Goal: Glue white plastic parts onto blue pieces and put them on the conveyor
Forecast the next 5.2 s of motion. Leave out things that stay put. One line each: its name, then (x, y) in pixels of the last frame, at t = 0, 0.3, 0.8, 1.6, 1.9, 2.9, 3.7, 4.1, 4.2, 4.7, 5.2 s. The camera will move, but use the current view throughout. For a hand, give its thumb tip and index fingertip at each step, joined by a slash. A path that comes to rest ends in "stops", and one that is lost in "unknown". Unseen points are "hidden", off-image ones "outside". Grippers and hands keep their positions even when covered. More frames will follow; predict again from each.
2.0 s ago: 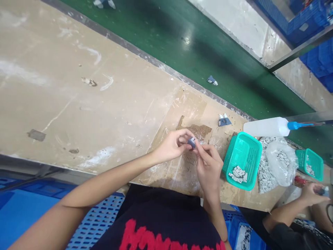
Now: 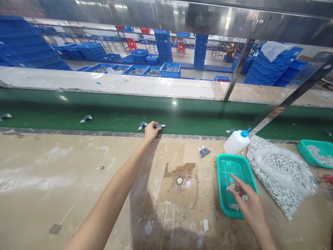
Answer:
blue plastic piece: (159, 126) (170, 139) (168, 166) (168, 166) (168, 166) (184, 185) (183, 183) (179, 179) (177, 179) (154, 150) (144, 135)
small white plastic part: (232, 187) (202, 194) (195, 179) (194, 177) (194, 181) (197, 182) (191, 179) (183, 173) (180, 173) (158, 149) (148, 134)
left hand: (162, 128)/(160, 125) (167, 136)/(166, 132) (165, 164)/(167, 160) (161, 170)/(164, 165) (158, 169)/(164, 166) (178, 187)/(177, 181) (176, 185)/(175, 180) (169, 179)/(171, 173) (168, 179)/(169, 173) (160, 152)/(158, 144) (155, 122)/(152, 122)
right hand: (231, 188)/(229, 181) (200, 195)/(199, 191) (190, 182)/(187, 176) (182, 185)/(178, 179) (182, 185)/(178, 180) (185, 187)/(177, 181) (182, 189)/(169, 180) (204, 181)/(205, 168) (218, 184)/(221, 172) (240, 198)/(236, 194) (233, 201)/(230, 204)

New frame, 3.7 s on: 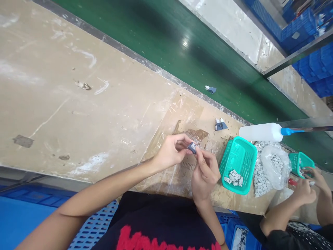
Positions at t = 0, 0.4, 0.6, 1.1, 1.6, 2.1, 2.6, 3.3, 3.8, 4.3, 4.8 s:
blue plastic piece: (192, 148) (183, 140) (180, 139) (158, 95) (149, 69) (139, 41) stops
blue plastic piece: (212, 90) (212, 90) (212, 90) (212, 90) (212, 90) (204, 72) (202, 127) (185, 129) (186, 129) (188, 133) (196, 149)
small white plastic part: (194, 144) (185, 135) (182, 133) (163, 96) (154, 70) (145, 43) stops
small white plastic part: hidden hidden hidden hidden (220, 172) (237, 179) (211, 164) (193, 144) (190, 143) (189, 144) (203, 149)
left hand: (193, 153)/(194, 147) (189, 144)/(190, 137) (187, 143)/(187, 136) (183, 106)/(181, 93) (178, 57)/(174, 53) (195, 78)/(190, 71) (196, 119)/(194, 119) (188, 135)/(186, 129) (189, 135)/(188, 130) (192, 139)/(189, 134) (195, 154)/(195, 149)
right hand: (201, 160)/(196, 148) (229, 162)/(234, 150) (242, 171)/(247, 161) (237, 179)/(233, 174) (224, 175)/(220, 175) (240, 180)/(233, 170) (215, 170)/(212, 164) (196, 150)/(194, 143) (194, 151)/(189, 144) (192, 152)/(187, 145) (206, 155)/(205, 149)

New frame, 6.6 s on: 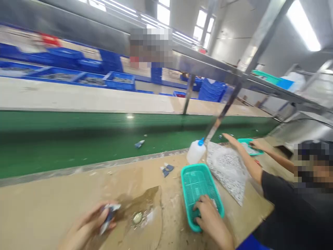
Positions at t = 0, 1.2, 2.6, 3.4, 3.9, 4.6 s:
blue plastic piece: (138, 144) (119, 146) (136, 209) (142, 193) (148, 194) (163, 212)
small white plastic part: hidden (203, 201) (174, 198) (171, 195) (174, 192) (177, 200)
right hand: (201, 216)/(193, 210) (204, 202)/(200, 191) (149, 216)/(152, 208) (140, 226)/(138, 217) (142, 224)/(141, 215) (142, 230)/(136, 224)

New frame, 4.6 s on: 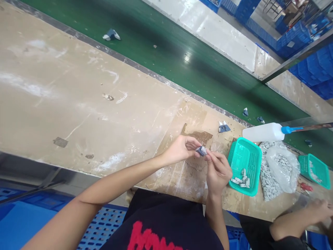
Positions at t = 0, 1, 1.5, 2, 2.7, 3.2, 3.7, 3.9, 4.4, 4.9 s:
blue plastic piece: (200, 151) hidden hidden (165, 65) stops
blue plastic piece: (245, 112) (245, 112) (245, 112) (245, 112) (219, 126) (198, 133) (191, 124) (190, 122) (192, 126) (192, 127)
small white plastic part: (204, 150) hidden hidden (169, 65) stops
small white plastic part: hidden hidden hidden hidden (253, 157) (207, 146) (199, 143) (196, 143) stops
right hand: (207, 156)/(207, 150) (266, 182)/(257, 173) (232, 175)/(234, 174) (232, 177)/(233, 179) (252, 159)/(243, 150) (207, 150)/(206, 144) (202, 150)/(202, 143) (200, 150)/(199, 143) stops

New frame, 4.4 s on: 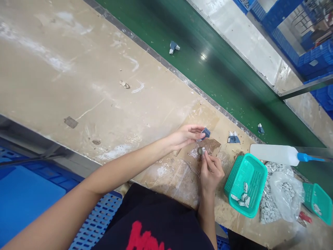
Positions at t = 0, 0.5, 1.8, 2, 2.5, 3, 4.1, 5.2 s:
blue plastic piece: (206, 133) (204, 134) (202, 151) (201, 150) (187, 135) (190, 81) (176, 62) (176, 62)
blue plastic piece: (261, 129) (261, 129) (261, 129) (261, 129) (261, 129) (261, 129) (224, 95) (204, 132)
small white plastic part: (203, 150) (202, 150) (202, 147) (202, 147) (187, 130) (190, 84) (179, 64) (179, 64)
small white plastic part: hidden hidden hidden hidden hidden hidden (253, 207) (206, 151)
left hand: (206, 137)/(205, 130) (207, 139)/(204, 133) (208, 158)/(206, 152) (213, 157)/(213, 149) (207, 145)/(207, 139) (211, 93)/(213, 90) (230, 101)/(231, 99) (209, 140)/(207, 129)
right hand: (205, 157)/(203, 151) (206, 157)/(205, 152) (212, 162)/(211, 151) (219, 159)/(223, 147) (282, 206)/(292, 203) (244, 188)/(242, 179) (257, 212)/(255, 200) (208, 158)/(206, 152)

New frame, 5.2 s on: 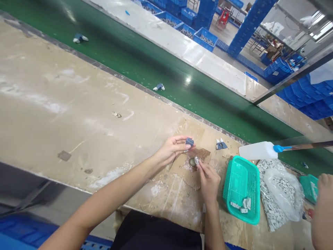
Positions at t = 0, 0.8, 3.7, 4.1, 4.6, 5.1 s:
blue plastic piece: (189, 142) (194, 146) (173, 91) stops
blue plastic piece: (219, 146) (219, 146) (219, 146) (214, 144) (185, 141) (181, 137)
small white plastic part: (197, 160) (201, 161) (176, 93) stops
small white plastic part: hidden hidden hidden (252, 195) (202, 168) (195, 161)
left hand: (192, 148)/(191, 139) (193, 150)/(193, 147) (220, 147)/(222, 148) (217, 143)/(217, 146) (189, 141)/(188, 141) (181, 135)/(183, 137)
right hand: (199, 167)/(197, 161) (197, 168)/(196, 162) (244, 196)/(239, 188) (258, 197)/(249, 189) (205, 172)/(203, 166) (197, 168)/(195, 160)

